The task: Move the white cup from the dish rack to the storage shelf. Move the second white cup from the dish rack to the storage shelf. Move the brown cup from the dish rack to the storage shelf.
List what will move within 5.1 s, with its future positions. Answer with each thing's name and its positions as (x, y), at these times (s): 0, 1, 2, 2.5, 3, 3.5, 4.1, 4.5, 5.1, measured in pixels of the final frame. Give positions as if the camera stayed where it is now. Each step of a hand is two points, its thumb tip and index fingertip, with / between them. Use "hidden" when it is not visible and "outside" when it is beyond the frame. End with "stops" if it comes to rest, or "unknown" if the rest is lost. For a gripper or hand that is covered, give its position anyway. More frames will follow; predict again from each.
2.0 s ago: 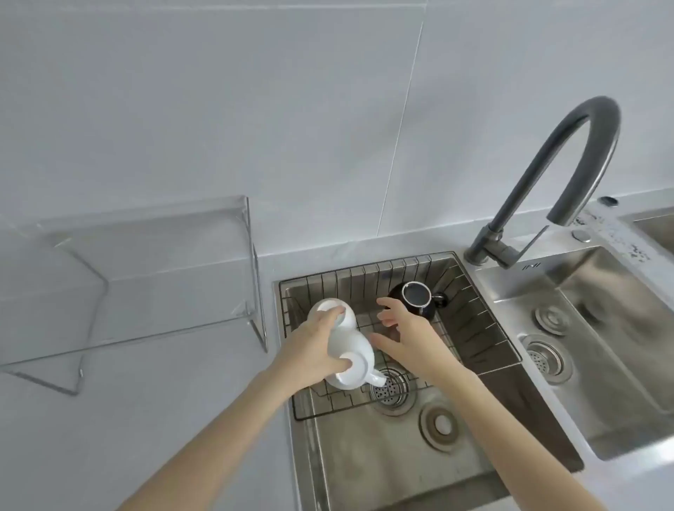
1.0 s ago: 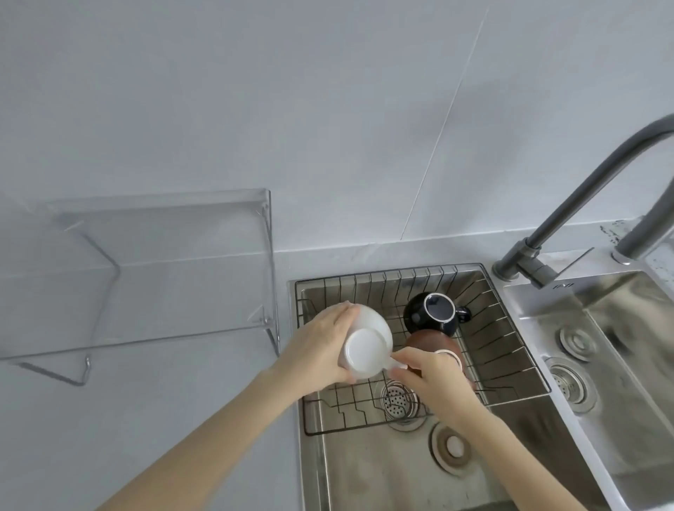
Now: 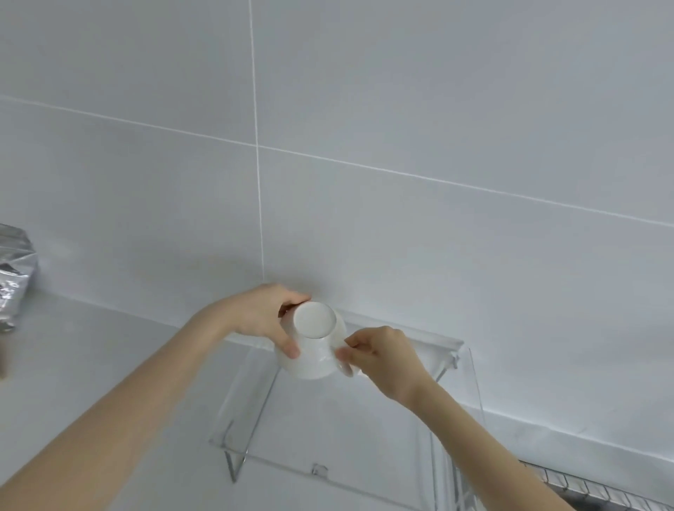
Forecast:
white cup: (313, 340) (300, 331) stops
white cup: outside outside outside outside (479, 410) (294, 393) (285, 390) (296, 395) (270, 402)
left hand: (302, 363)/(312, 326) (385, 377)/(392, 313) outside/(506, 483) outside/(569, 454) (528, 483)/(470, 354) (322, 445)/(288, 384) (308, 440)/(273, 371) (305, 437)/(283, 351) outside
right hand: (340, 352)/(354, 373) (421, 363)/(411, 336) outside outside (528, 493)/(516, 491) (316, 437)/(309, 449) (303, 428)/(298, 440) (341, 449)/(351, 408) outside

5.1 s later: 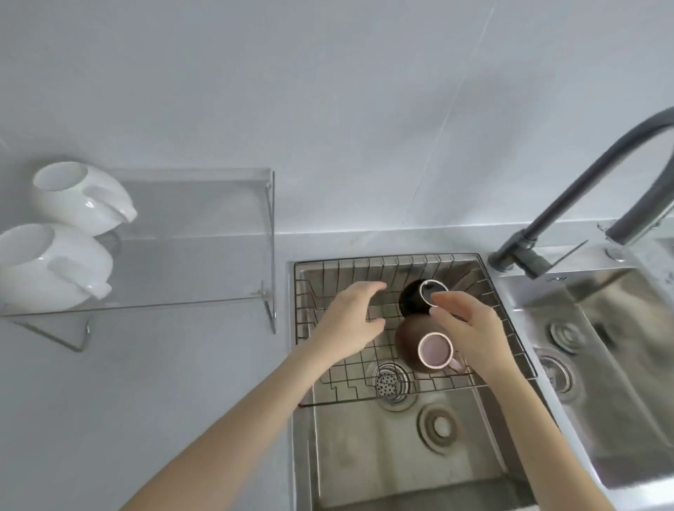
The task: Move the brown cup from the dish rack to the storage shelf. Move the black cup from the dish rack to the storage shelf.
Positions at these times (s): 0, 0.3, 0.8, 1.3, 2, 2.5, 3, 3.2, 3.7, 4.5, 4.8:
brown cup: (424, 343) (428, 345) (430, 344) (372, 277) (211, 191) (217, 197) (223, 197) (213, 197) stops
black cup: (423, 297) (423, 297) (423, 297) (423, 297) (423, 297) (423, 297) (423, 297) (423, 297) (431, 303) (426, 309) (420, 284)
left hand: (385, 317)/(386, 278) (414, 361)/(420, 314) (427, 375)/(418, 314) (369, 310)/(362, 235) (221, 209)/(191, 158) (231, 207)/(205, 173) (237, 213)/(195, 166) (274, 203)/(216, 131) (447, 322)/(425, 275) (439, 327)/(417, 284) (435, 305)/(414, 257)
right hand: (431, 313)/(426, 296) (450, 358)/(453, 342) (443, 353)/(460, 373) (392, 276)/(409, 307) (212, 175)/(239, 184) (220, 175)/(249, 183) (248, 146)/(265, 166) (358, 154)/(355, 166) (482, 290)/(474, 279) (460, 301)/(451, 295) (461, 275)/(447, 268)

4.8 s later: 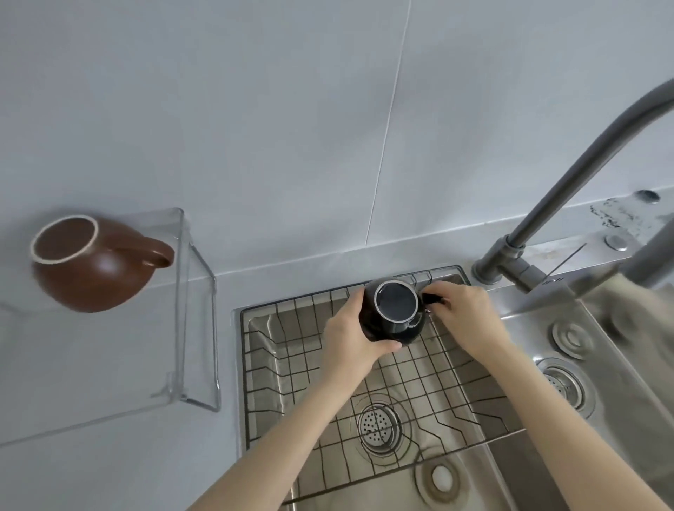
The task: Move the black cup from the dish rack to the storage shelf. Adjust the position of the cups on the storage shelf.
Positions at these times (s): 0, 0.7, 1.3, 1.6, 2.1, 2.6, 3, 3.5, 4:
black cup: (393, 311) (153, 303) (98, 350) (90, 353) (77, 358) (60, 367) (60, 367) (60, 367) (50, 371)
left hand: (407, 350)/(377, 289) (78, 405)/(49, 284) outside/(27, 353) outside/(28, 358) outside/(36, 358) outside (62, 271)/(49, 225) (33, 277)/(36, 235) outside/(27, 305)
right hand: (436, 304)/(419, 296) (166, 295)/(137, 296) (107, 349)/(94, 341) (106, 353)/(95, 340) (100, 356)/(93, 338) (133, 250)/(133, 228) (157, 253)/(150, 252) (116, 259)/(120, 233) (136, 345)/(121, 320)

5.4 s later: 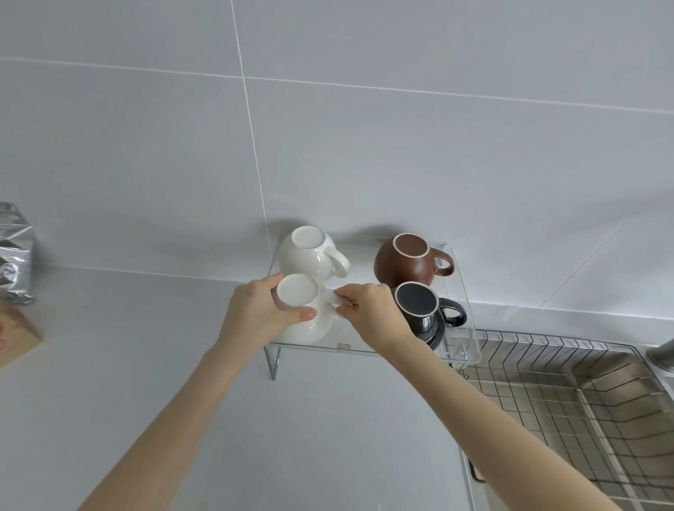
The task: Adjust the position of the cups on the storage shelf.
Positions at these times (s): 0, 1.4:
left hand: (316, 312)/(299, 291) (313, 265)/(293, 253)
right hand: (343, 304)/(340, 305) (348, 255)/(344, 252)

